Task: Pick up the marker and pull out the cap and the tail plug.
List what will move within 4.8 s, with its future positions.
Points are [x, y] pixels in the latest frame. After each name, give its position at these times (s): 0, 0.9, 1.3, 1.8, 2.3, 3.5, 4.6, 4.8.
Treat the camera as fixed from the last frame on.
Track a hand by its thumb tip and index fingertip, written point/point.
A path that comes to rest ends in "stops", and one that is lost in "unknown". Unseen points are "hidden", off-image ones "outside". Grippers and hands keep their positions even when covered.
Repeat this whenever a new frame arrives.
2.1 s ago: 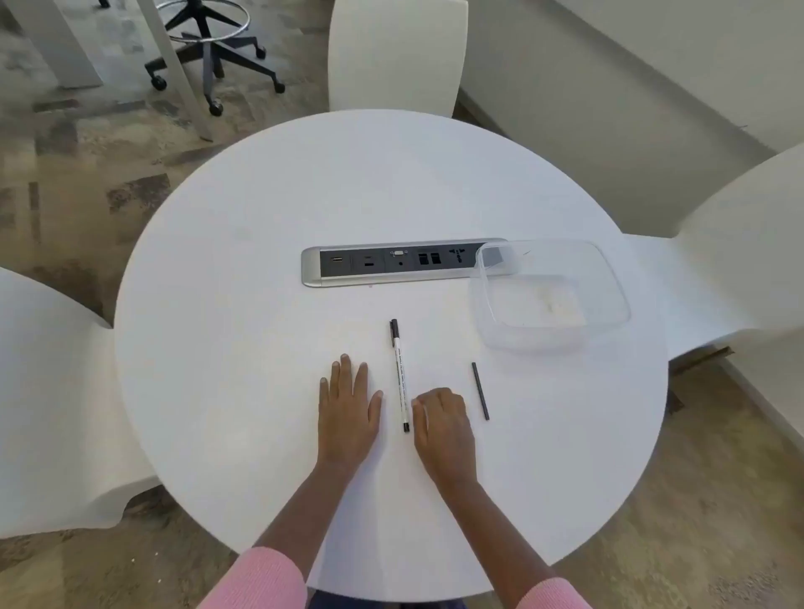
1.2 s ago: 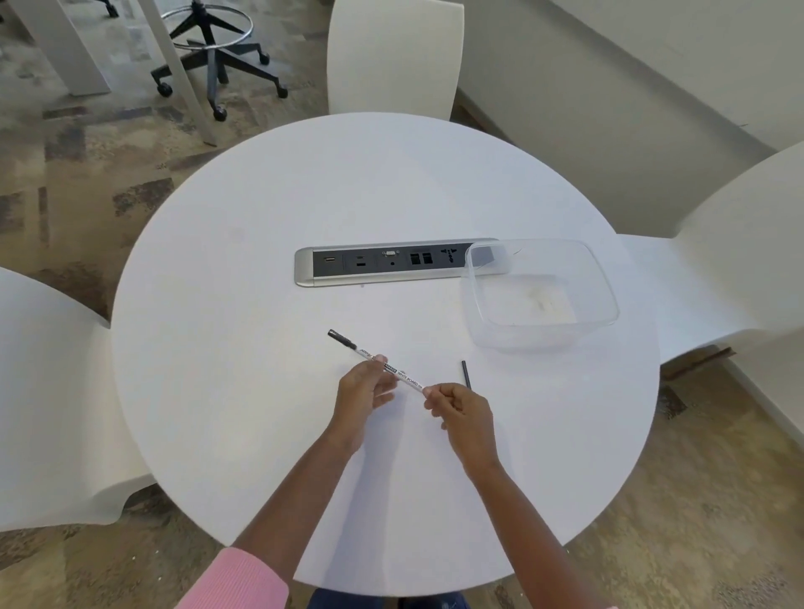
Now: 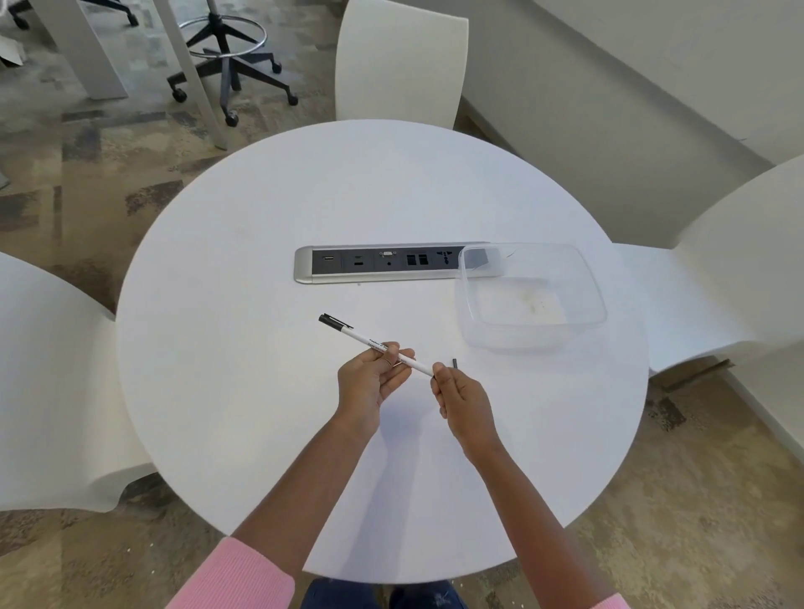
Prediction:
white marker with black cap: [378, 347] [379, 327] [376, 329] [372, 326] [374, 321] [380, 323] [377, 320] [381, 326]
left hand: [399, 348]/[403, 347] [400, 332]/[405, 327] [400, 328]/[402, 325] [398, 321]/[397, 320] [400, 319]/[401, 317] [406, 317]/[405, 318] [401, 314]/[403, 313] [404, 319]/[403, 320]
right hand: [437, 360]/[435, 397] [439, 363]/[444, 389] [450, 366]/[455, 374] [435, 348]/[432, 369] [444, 331]/[451, 363] [464, 324]/[454, 367] [448, 319]/[453, 356] [444, 326]/[454, 353]

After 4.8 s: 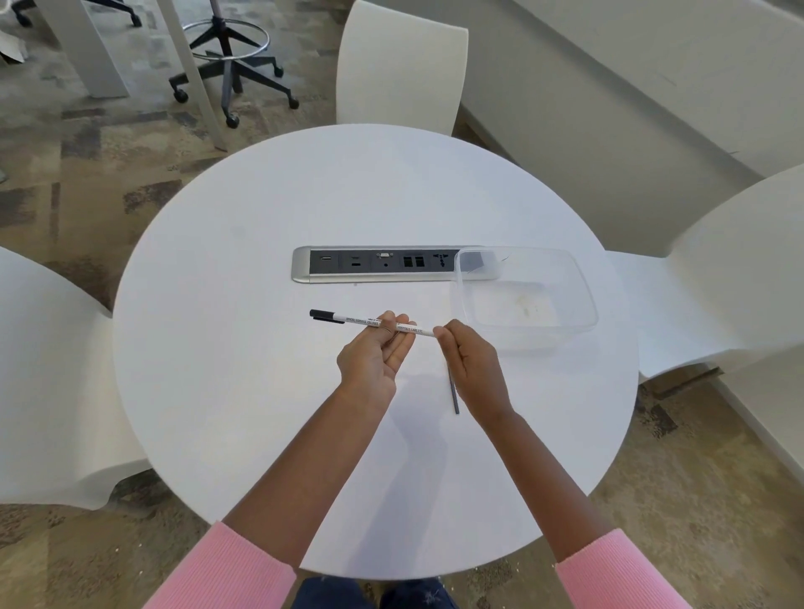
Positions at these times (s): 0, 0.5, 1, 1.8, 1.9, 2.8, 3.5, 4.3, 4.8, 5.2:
left hand: [399, 317]/[398, 318] [377, 307]/[383, 294] [373, 311]/[373, 306] [369, 307]/[371, 307] [369, 308]/[371, 306] [364, 311]/[366, 309] [368, 311]/[370, 309] [369, 315]/[370, 315] [370, 319]/[370, 318] [367, 324]/[368, 321]
right hand: [438, 325]/[448, 351] [447, 341]/[457, 366] [446, 326]/[453, 356] [441, 342]/[439, 346] [447, 333]/[433, 357] [446, 350]/[435, 347] [446, 332]/[436, 346] [440, 357]/[442, 359] [444, 354]/[450, 358] [450, 339]/[435, 354]

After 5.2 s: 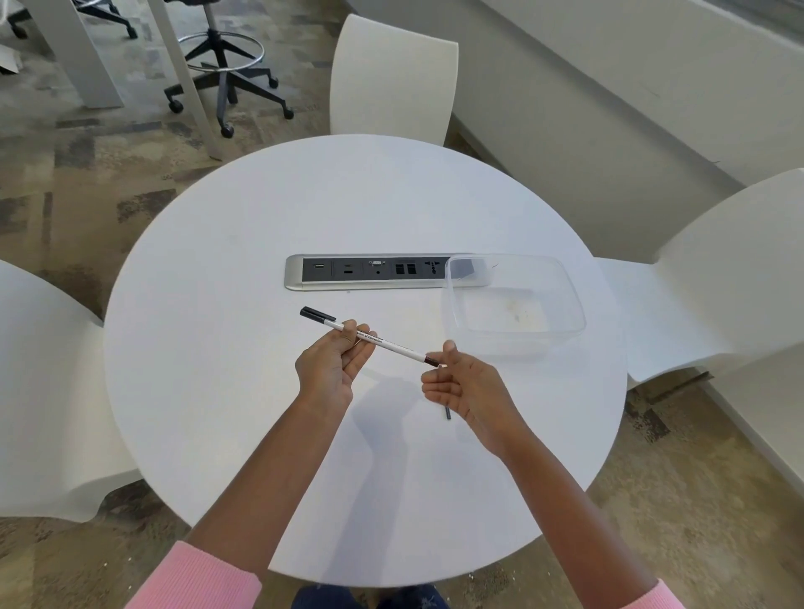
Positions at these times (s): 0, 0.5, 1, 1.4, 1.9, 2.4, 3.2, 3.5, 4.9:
right hand: [440, 345]/[425, 360] [432, 361]/[424, 363] [436, 365]/[432, 358] [444, 366]/[444, 358] [427, 356]/[420, 371] [424, 368]/[422, 370] [437, 345]/[428, 360] [427, 351]/[428, 379] [437, 332]/[424, 379]

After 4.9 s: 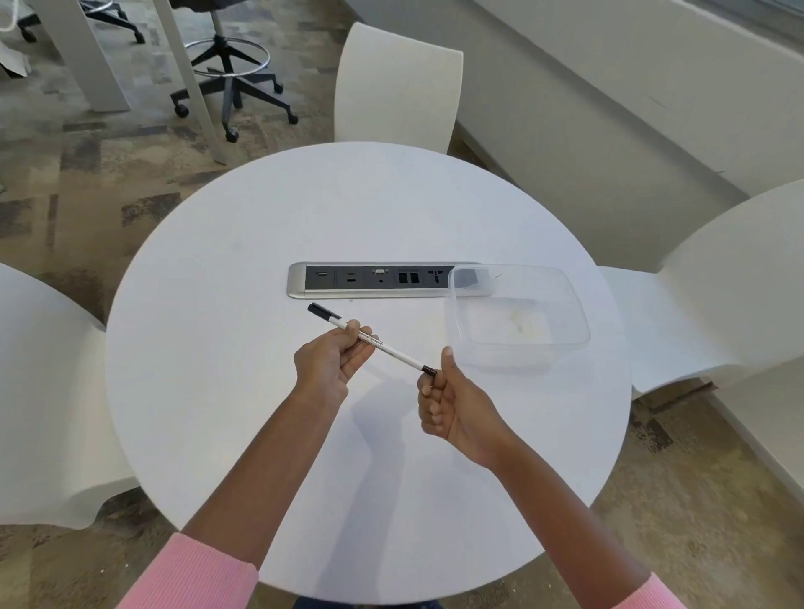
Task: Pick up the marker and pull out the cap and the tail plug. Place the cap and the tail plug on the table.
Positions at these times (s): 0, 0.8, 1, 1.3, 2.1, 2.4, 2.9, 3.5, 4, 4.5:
white marker with black cap: [366, 338] [282, 299] [309, 319] [328, 332] [345, 358] [345, 360] [380, 374] [406, 375] [425, 358] [405, 393]
short black tail plug: [430, 372] [476, 371] [465, 371] [443, 383] [427, 390] [418, 391] stops
left hand: [361, 329]/[363, 329] [275, 294]/[273, 294] [303, 310]/[303, 313] [322, 324]/[323, 325] [340, 349]/[339, 352] [340, 351]/[340, 353] [380, 361]/[379, 367] [353, 377]/[359, 377] [315, 371]/[368, 366] [343, 359]/[393, 357]
right hand: [441, 345]/[428, 394] [487, 378]/[501, 408] [475, 378]/[480, 408] [455, 389]/[447, 406] [427, 395]/[430, 397] [428, 390]/[424, 408] [391, 369]/[377, 391] [385, 384]/[382, 394] [391, 370]/[391, 366] [377, 392]/[370, 386]

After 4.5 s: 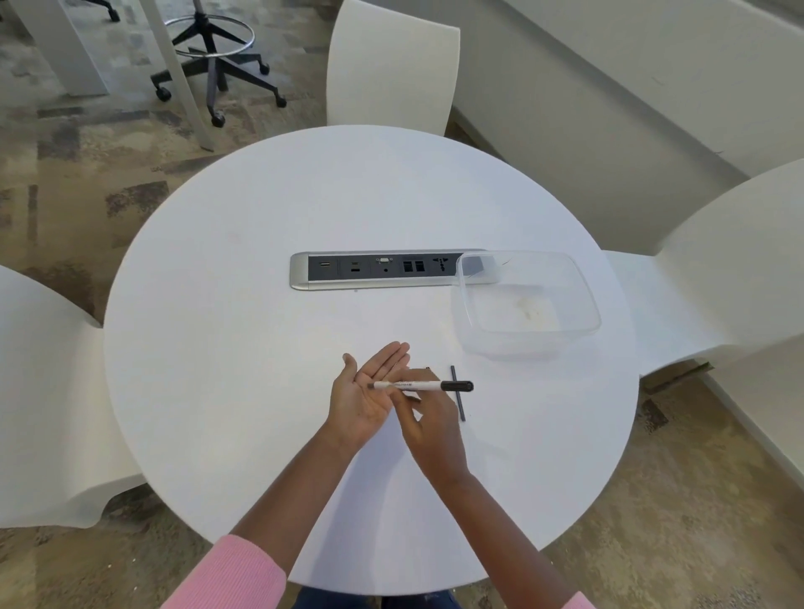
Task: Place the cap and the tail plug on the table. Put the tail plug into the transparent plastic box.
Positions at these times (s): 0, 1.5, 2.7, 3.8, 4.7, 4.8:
white marker with black cap: [420, 385] [365, 344] [389, 378] stops
thin dark ink refill: hidden [406, 392] [445, 397] [525, 293] [504, 337] [504, 337]
left hand: [354, 352]/[404, 348] [373, 349]/[378, 337] [389, 389]/[383, 373] [369, 384]/[356, 354] [373, 386]/[356, 368] [373, 385]/[356, 366]
right hand: [392, 385]/[385, 379] [408, 396]/[394, 400] [442, 413]/[437, 409] [540, 309]/[535, 302] [532, 315]/[518, 316] [537, 306]/[520, 309]

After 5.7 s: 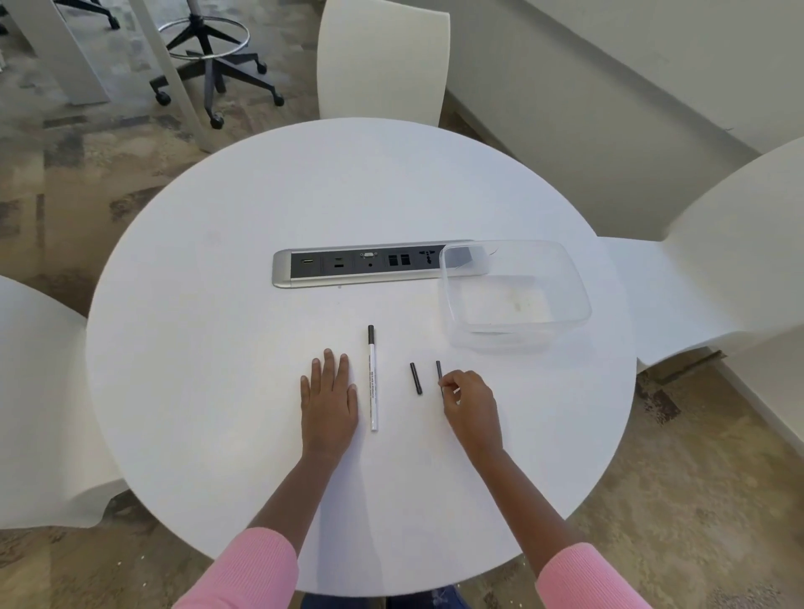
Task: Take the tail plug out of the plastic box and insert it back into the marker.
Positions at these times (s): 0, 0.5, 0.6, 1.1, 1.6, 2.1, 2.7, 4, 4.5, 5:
white marker with black cap: [373, 378] [373, 378] [373, 378] [373, 378] [374, 377] [369, 366] [350, 336] [368, 339] [372, 342] [362, 343]
thin dark ink refill: [442, 384] [442, 384] [443, 380] [450, 390] [456, 388] [452, 390] [443, 359] [426, 337] hidden hidden
left hand: [347, 384]/[339, 351] [346, 390]/[339, 356] [346, 390]/[339, 356] [345, 390]/[340, 356] [371, 371]/[353, 371] [368, 364]/[364, 377] [355, 332]/[358, 336] [373, 335]/[376, 340] [380, 338]/[386, 344] [368, 339]/[372, 346]
right hand: [453, 388]/[443, 385] [445, 388]/[448, 385] [454, 388]/[451, 387] [451, 389]/[448, 393] [451, 382]/[449, 382] [452, 378]/[445, 383] [443, 351]/[445, 342] [421, 338]/[420, 326] [411, 347]/[416, 307] [426, 362]/[418, 343]

